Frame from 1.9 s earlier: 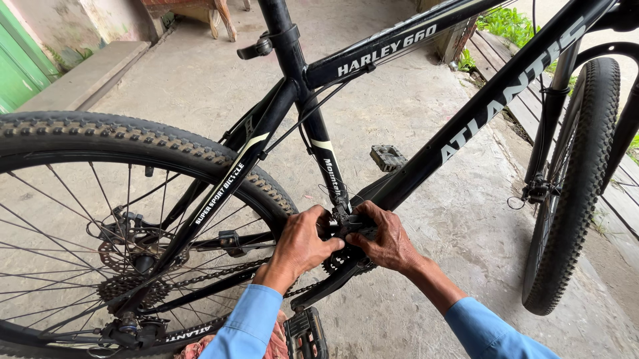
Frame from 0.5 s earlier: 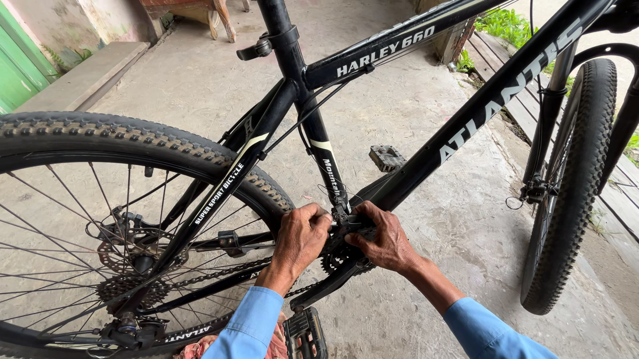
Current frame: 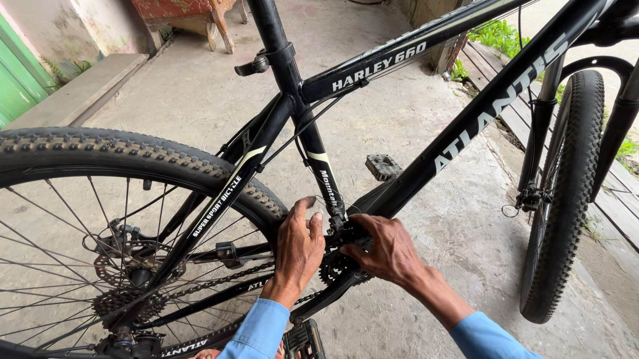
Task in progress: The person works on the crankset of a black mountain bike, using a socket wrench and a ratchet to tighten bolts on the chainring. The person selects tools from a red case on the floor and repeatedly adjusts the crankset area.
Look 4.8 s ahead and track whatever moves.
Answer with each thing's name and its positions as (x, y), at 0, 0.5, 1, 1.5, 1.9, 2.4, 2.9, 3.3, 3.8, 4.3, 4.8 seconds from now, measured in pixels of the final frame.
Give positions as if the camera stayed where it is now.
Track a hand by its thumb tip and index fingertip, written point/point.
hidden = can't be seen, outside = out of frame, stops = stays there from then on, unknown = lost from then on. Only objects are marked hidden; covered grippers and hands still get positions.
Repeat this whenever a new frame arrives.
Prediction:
thin metal derailleur cable: (321, 203) (322, 207) (315, 204) (324, 219) (319, 219) (323, 222) (325, 210) (309, 181) (310, 180) (312, 184) (309, 194)
left hand: (319, 214)/(312, 201) (319, 215)/(321, 213) (301, 201)/(304, 198) (308, 235)/(306, 239) (317, 261)/(310, 250) (311, 252)/(318, 255) (288, 230)/(289, 226) (304, 184)/(305, 179) (304, 180)/(309, 183) (308, 184)/(310, 185) (302, 206)/(308, 199)
right hand: (344, 244)/(348, 218) (361, 211)/(359, 209) (369, 211)/(358, 200) (339, 191)/(322, 200) (316, 197)/(310, 192) (330, 194)/(320, 192) (326, 198)/(327, 203) (311, 184)/(310, 185) (422, 78)/(406, 76) (448, 72)/(434, 74) (338, 172)/(338, 168)

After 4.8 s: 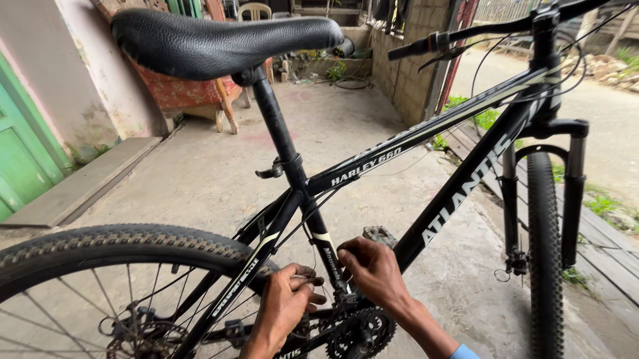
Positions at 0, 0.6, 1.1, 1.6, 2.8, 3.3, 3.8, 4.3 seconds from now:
left hand: (310, 283)/(315, 276) (307, 280)/(312, 282) (305, 284)/(309, 284) (289, 289)/(286, 317) (320, 296)/(311, 295) (319, 289)/(312, 282) (313, 286)/(305, 282) (311, 291)/(303, 295)
right hand: (341, 251)/(341, 247) (323, 285)/(319, 281) (321, 289)/(313, 283) (329, 293)/(314, 285) (334, 316)/(329, 310) (330, 331)/(323, 327) (342, 294)/(340, 290) (319, 271)/(318, 269)

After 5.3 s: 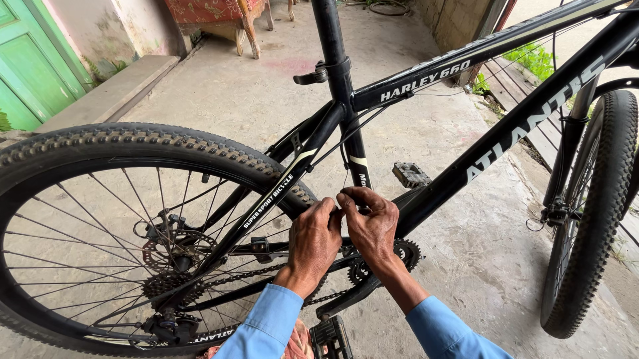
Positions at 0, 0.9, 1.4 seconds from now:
right hand: (341, 197)/(344, 193) (354, 199)/(352, 193) (360, 198)/(345, 187)

